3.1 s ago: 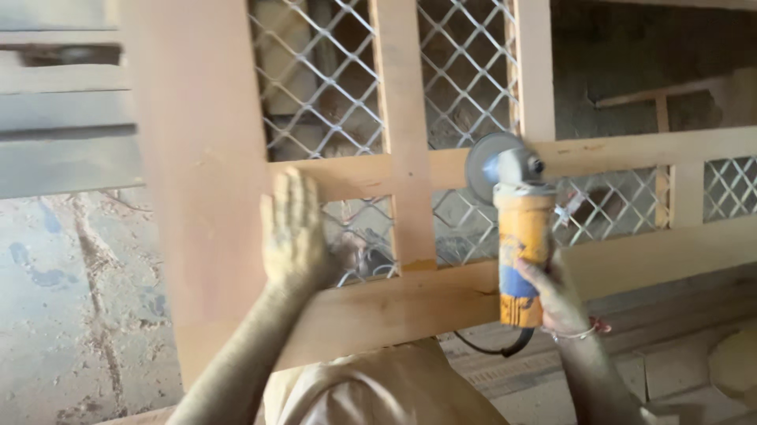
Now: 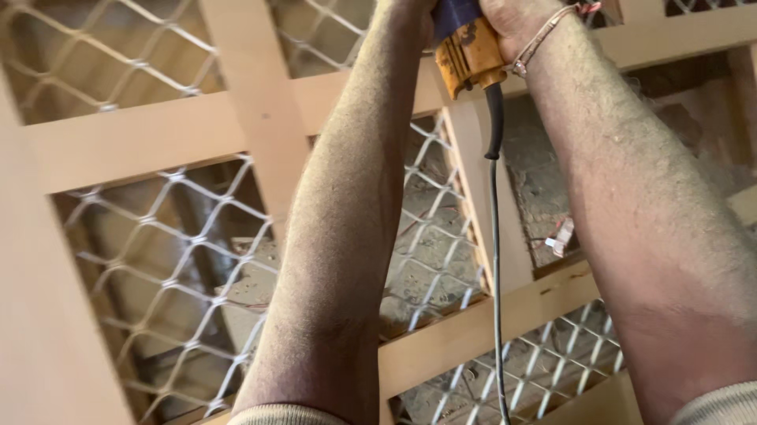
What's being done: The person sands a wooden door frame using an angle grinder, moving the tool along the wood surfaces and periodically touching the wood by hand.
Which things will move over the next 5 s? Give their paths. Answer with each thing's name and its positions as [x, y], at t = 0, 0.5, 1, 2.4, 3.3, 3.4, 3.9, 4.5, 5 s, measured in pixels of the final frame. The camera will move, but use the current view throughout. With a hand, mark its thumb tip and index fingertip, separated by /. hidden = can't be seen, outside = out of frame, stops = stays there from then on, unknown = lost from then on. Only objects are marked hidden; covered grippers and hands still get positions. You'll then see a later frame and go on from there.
orange and blue angle grinder: [455, 9] outside outside outside outside outside outside outside [354, 163]
right hand: outside/[420, 2] outside outside outside outside outside outside outside [376, 187]/[362, 130]

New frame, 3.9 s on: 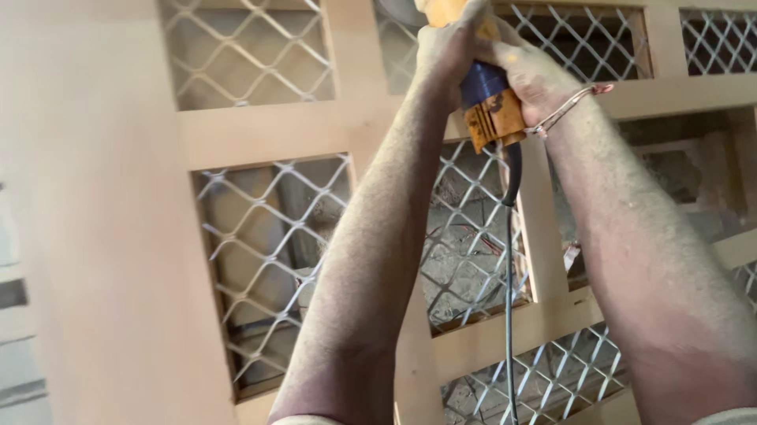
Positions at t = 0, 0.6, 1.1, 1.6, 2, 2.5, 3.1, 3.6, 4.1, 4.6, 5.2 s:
orange and blue angle grinder: [468, 38] [417, 25] [430, 175] [474, 358] outside outside [741, 416] [723, 321] [598, 374] [510, 410] [722, 322]
left hand: [480, 4]/[471, 29] outside/[433, 13] [444, 157]/[437, 151] [497, 367]/[466, 327] outside outside outside/[737, 405] outside/[711, 324] [630, 387]/[584, 353] [529, 419]/[495, 384] outside/[703, 311]
right hand: [471, 45]/[467, 39] [426, 31]/[422, 6] [445, 198]/[434, 148] [496, 401]/[479, 321] outside outside outside/[739, 407] [734, 349]/[721, 313] [621, 417]/[603, 350] outside/[515, 380] [755, 359]/[724, 311]

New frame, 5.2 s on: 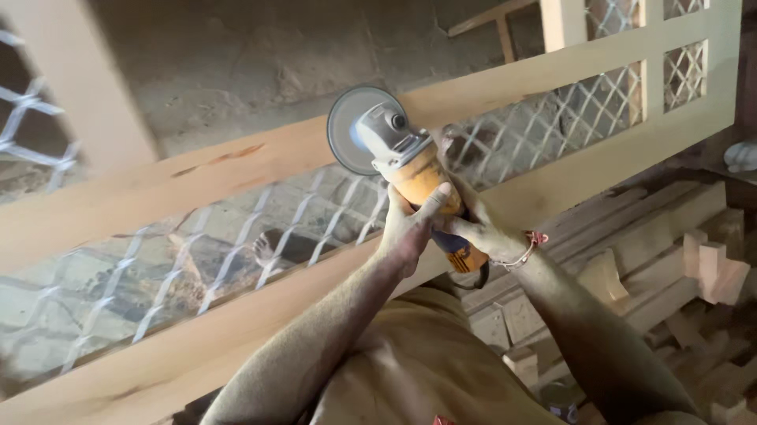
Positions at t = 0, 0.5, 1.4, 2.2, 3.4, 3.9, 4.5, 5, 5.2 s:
orange and blue angle grinder: [422, 185] [593, 123] [591, 39] outside [668, 61] outside [672, 39] [670, 129] [661, 163]
left hand: [443, 194]/[420, 177] [621, 123]/[586, 122] [627, 24]/[583, 26] outside [708, 52]/[666, 57] outside [710, 29]/[660, 37] [699, 128]/[663, 121] [697, 160]/[662, 153]
right hand: [437, 222]/[432, 173] [599, 152]/[593, 127] [599, 71]/[595, 43] [606, 23]/outside [672, 93]/[665, 71] outside [687, 69]/[673, 44] [680, 150]/[667, 128] [664, 188]/[653, 168]

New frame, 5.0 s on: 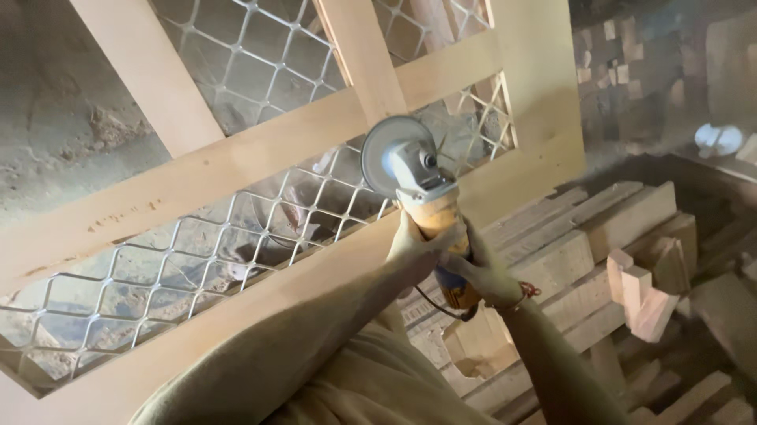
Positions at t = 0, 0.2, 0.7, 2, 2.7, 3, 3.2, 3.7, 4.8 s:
orange and blue angle grinder: [438, 221] [439, 260] [460, 278] [370, 181] [156, 280] [338, 199] [455, 139] [684, 72] outside
left hand: [458, 228]/[436, 204] [458, 272]/[440, 246] [486, 297]/[470, 265] [383, 181]/[372, 168] [166, 283]/[171, 253] [352, 201]/[352, 187] [483, 131]/[473, 125] [511, 74]/[467, 25] [615, 114]/[557, 111]
right hand: [443, 255]/[446, 212] [442, 294]/[448, 255] [454, 308]/[468, 283] [379, 227]/[384, 169] [185, 335]/[190, 253] [355, 240]/[361, 186] [466, 176]/[471, 132] [673, 110]/[674, 80] outside

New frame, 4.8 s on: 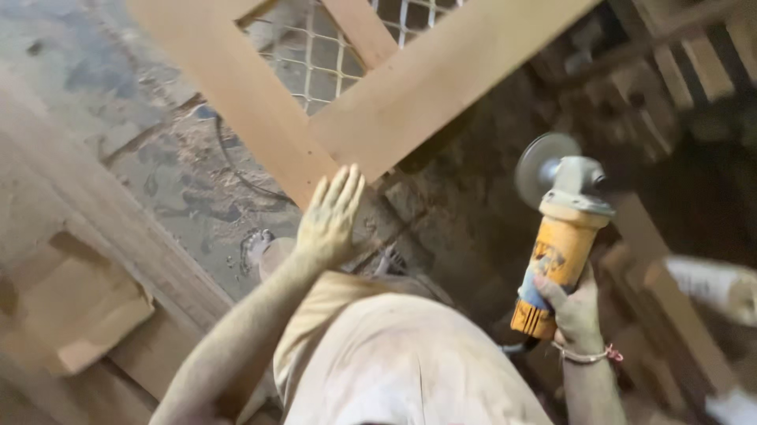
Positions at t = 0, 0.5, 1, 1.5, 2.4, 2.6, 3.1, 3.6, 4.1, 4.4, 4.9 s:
orange and blue angle grinder: [563, 242] [414, 172] [505, 72] outside [470, 126] [431, 152] [482, 127] [608, 38] outside [606, 46] [515, 115]
left hand: [376, 244]/[358, 177] [439, 175]/[419, 167] [525, 66]/[502, 74] outside [487, 114]/[459, 123] [446, 142]/[426, 144] [500, 116]/[481, 119] [634, 24]/[597, 33] outside/[632, 0] [641, 31]/[607, 41] [539, 109]/[503, 113]
right hand: [535, 268]/[549, 243] [444, 213]/[432, 151] [522, 112]/[526, 51] [618, 12]/outside [502, 154]/[473, 102] [468, 175]/[434, 127] [511, 147]/[486, 103] [618, 65]/[611, 29] [651, 22]/[650, 1] [606, 84]/[615, 50] [546, 142]/[528, 98]

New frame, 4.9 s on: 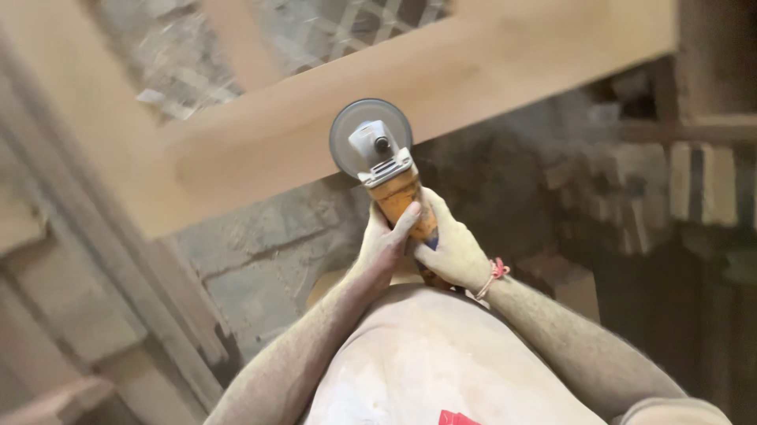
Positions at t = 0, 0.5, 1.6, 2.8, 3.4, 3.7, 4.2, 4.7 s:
orange and blue angle grinder: [399, 198] [268, 215] [599, 90] [535, 27] outside outside [576, 92] [582, 88]
left hand: [416, 207]/[399, 187] [276, 218]/[292, 208] [250, 116]/[168, 120] [560, 12]/[534, 20] outside outside [609, 81]/[587, 73] [618, 77]/[601, 75]
right hand: [415, 243]/[424, 184] [285, 254]/[279, 195] [587, 111]/[591, 94] [566, 61]/[557, 3] outside [556, 33]/outside [590, 133]/[590, 79] [594, 135]/[595, 82]

